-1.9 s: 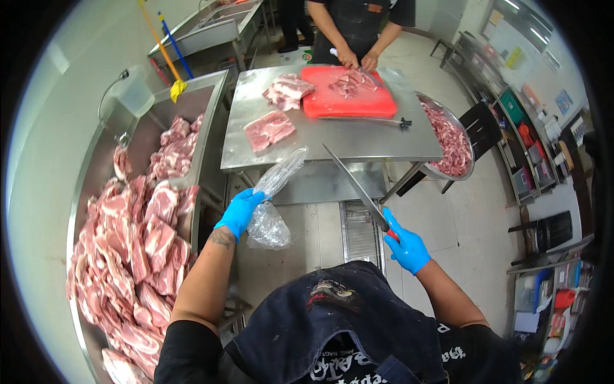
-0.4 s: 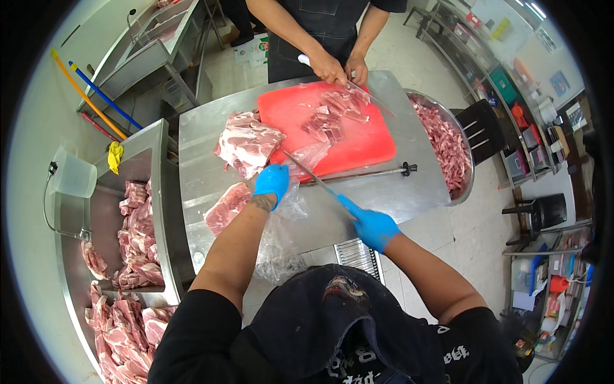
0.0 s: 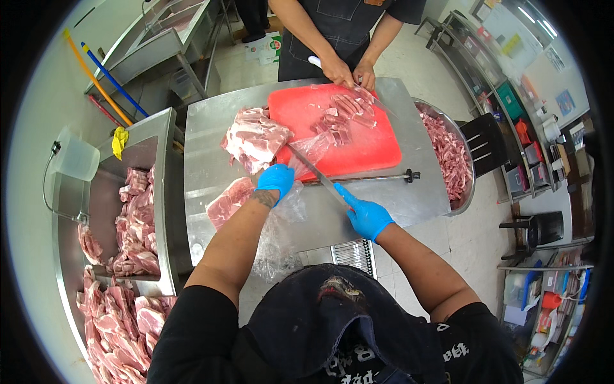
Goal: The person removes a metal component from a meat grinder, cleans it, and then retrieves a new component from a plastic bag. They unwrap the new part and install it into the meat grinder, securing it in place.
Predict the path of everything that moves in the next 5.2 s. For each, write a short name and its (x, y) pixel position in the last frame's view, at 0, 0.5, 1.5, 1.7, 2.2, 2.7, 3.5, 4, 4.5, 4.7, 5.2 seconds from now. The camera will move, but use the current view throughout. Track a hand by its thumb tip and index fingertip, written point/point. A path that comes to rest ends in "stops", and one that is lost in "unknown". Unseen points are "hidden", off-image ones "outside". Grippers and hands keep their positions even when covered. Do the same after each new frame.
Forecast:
red-handled knife: (323, 180) (329, 185) (281, 321) (280, 334) (265, 347) outside outside outside hidden hidden hidden
large clear plastic bag: (276, 235) (236, 285) hidden hidden hidden outside stops
small piece of clear plastic: (313, 149) hidden hidden hidden hidden hidden hidden hidden hidden hidden (305, 139)
left hand: (290, 172)/(285, 177) (229, 265)/(226, 271) outside outside outside outside outside outside outside outside outside
right hand: (350, 211)/(339, 185) (350, 199)/(341, 174) (332, 304)/(311, 299) (329, 315)/(308, 312) (299, 318)/(283, 317) outside (277, 373)/(273, 369) (283, 381)/(278, 374) (285, 340)/(283, 334) (295, 272)/(297, 266) (320, 145)/(323, 134)

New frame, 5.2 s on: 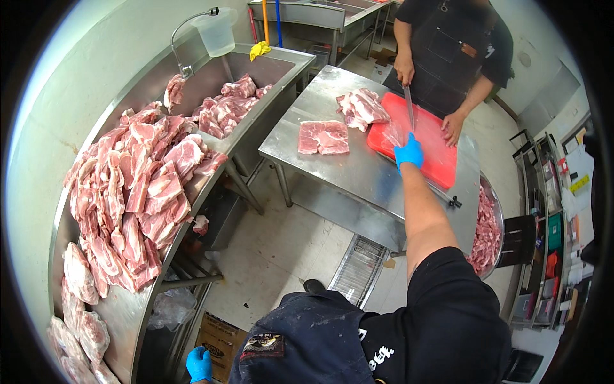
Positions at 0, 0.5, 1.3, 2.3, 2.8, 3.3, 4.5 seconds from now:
small piece of clear plastic: (395, 133) (206, 292) outside outside outside outside outside
left hand: (205, 352)/(203, 352) (196, 343)/(192, 332) outside outside outside outside outside
right hand: (403, 144)/(409, 139) (218, 291)/(216, 289) outside outside outside outside outside

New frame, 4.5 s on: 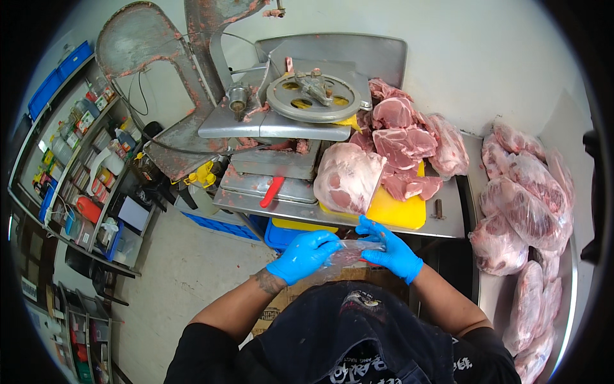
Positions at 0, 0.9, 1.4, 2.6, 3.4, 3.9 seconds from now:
small piece of clear plastic: (349, 256) (361, 255) (355, 237) (350, 223) (369, 235) (362, 243)
left hand: (338, 244)/(338, 244) (344, 251)/(351, 225) (322, 220)/(327, 225) (301, 214)/(309, 194) (347, 237)/(349, 236) (339, 248)/(344, 236)
right hand: (364, 253)/(361, 228) (373, 234)/(371, 239) (389, 232)/(386, 238) (394, 214)/(388, 210) (416, 209)/(391, 190) (376, 232)/(378, 225)

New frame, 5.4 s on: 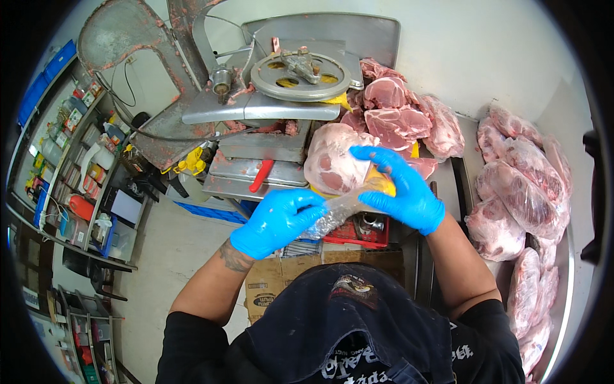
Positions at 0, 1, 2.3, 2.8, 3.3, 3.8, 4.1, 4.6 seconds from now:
small piece of clear plastic: (341, 209) (369, 222) (281, 218) (323, 231) (336, 239) (346, 237) stops
metal knob with threaded shaft: (222, 81) (222, 84) (266, 189) (319, 244) (332, 252) (331, 259) (331, 258) (332, 265)
left hand: (316, 212)/(322, 207) (228, 76)/(217, 66) (260, 187)/(258, 162) (328, 244)/(334, 230) (332, 245)/(340, 229) (331, 232)/(343, 228) (323, 226)/(341, 230) (323, 228)/(344, 233)
right hand: (361, 199)/(358, 158) (387, 222)/(389, 224) (302, 201)/(300, 197) (336, 206)/(332, 205) (335, 217)/(329, 211) (339, 222)/(336, 222) (346, 225)/(345, 224) (350, 226)/(350, 231)

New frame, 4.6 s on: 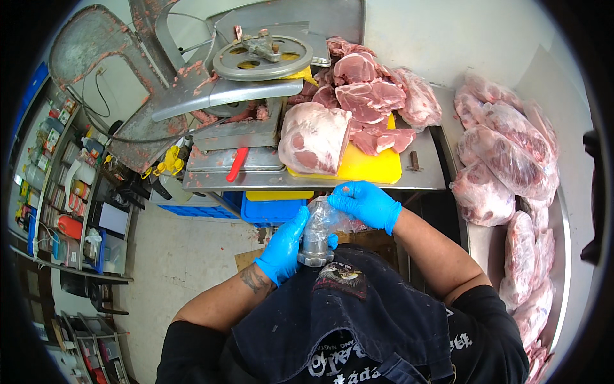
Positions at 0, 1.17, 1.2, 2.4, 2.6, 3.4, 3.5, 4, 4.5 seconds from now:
small piece of clear plastic: (330, 215) (323, 212) (323, 212) (323, 212) (318, 206) (312, 162) (311, 160) (311, 170) (304, 204)
metal knob with threaded shaft: (316, 244) (314, 247) (314, 247) (315, 244) (317, 242) (325, 177) (329, 171) (335, 153) (339, 144)
left hand: (300, 206)/(324, 210) (307, 214)/(325, 220) (305, 213)/(324, 219) (315, 210)/(331, 218) (313, 203)/(328, 209) (300, 166)/(307, 153) (300, 165)/(303, 150) (303, 171)/(302, 159) (292, 202)/(308, 185)
right hand: (328, 201)/(330, 207) (344, 222)/(332, 219) (348, 224)/(336, 221) (320, 205)/(314, 192) (317, 203)/(310, 196) (314, 200)/(317, 155) (329, 192)/(322, 149) (353, 163)/(328, 131) (355, 155)/(340, 118)

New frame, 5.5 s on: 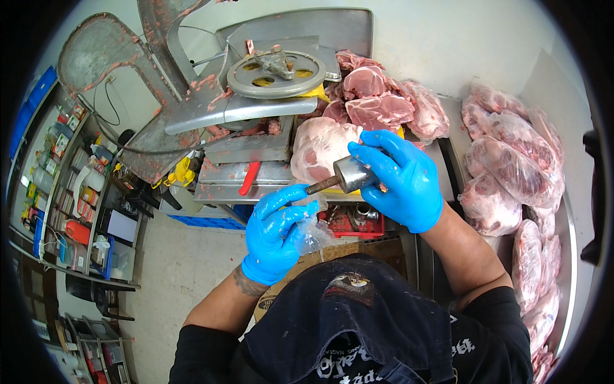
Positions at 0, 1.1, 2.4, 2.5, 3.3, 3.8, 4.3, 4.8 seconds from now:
small piece of clear plastic: (313, 233) (296, 217) (315, 226) (314, 224) (323, 233) (322, 215) (314, 187) (310, 209)
metal knob with threaded shaft: (353, 175) (348, 188) (341, 190) (338, 189) (344, 199) (346, 201) (341, 208) (341, 205)
left hand: (302, 218)/(308, 207) (297, 207)/(298, 195) (312, 202)/(314, 184) (315, 202)/(315, 185) (316, 206)/(322, 183) (301, 228)/(321, 181) (310, 197)/(311, 197) (306, 198)/(311, 209)
right hand: (372, 182)/(354, 149) (360, 194)/(349, 163) (348, 204)/(340, 172) (349, 202)/(341, 170) (346, 213)/(320, 192) (345, 210)/(326, 185) (346, 219)/(323, 199) (348, 214)/(317, 201)

